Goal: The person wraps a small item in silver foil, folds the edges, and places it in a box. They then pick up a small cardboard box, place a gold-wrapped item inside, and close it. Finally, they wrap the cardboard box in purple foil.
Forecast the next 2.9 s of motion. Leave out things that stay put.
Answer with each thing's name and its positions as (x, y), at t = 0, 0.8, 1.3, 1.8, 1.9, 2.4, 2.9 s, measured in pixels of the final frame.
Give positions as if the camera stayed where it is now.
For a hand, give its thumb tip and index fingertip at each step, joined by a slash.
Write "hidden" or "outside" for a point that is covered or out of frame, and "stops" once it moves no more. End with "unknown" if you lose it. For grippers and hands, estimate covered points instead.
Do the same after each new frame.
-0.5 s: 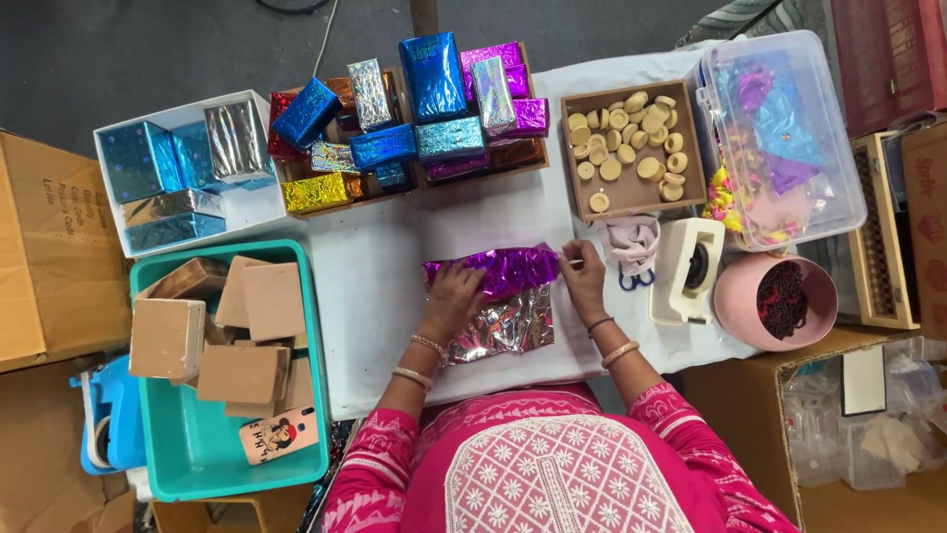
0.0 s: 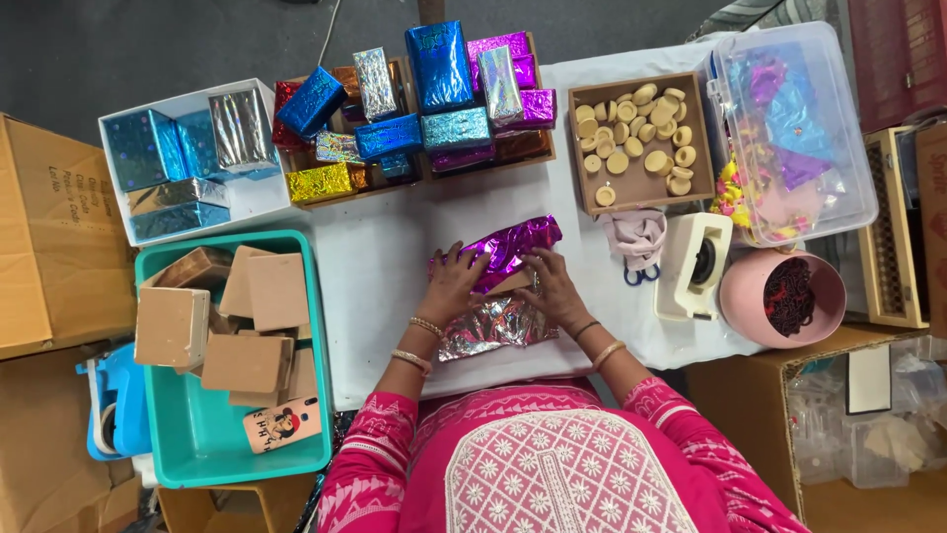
purple and silver foil sheet: (497, 290) (492, 295) (490, 290) (473, 283) (472, 284) (480, 272) (481, 270)
small brown cardboard box: (507, 280) (488, 273) (486, 274) (483, 261) (485, 260) (492, 267) (492, 267)
left hand: (485, 305)/(490, 254) (459, 245)/(453, 246) (443, 221)/(441, 217) (446, 231)/(451, 223) (449, 243)/(456, 238) (457, 296)/(464, 285) (457, 275)/(456, 267)
right hand: (515, 292)/(525, 256) (508, 297)/(506, 236) (509, 296)/(500, 242) (504, 290)/(503, 231) (501, 277)/(509, 229) (529, 248)/(526, 239) (522, 246)/(538, 237)

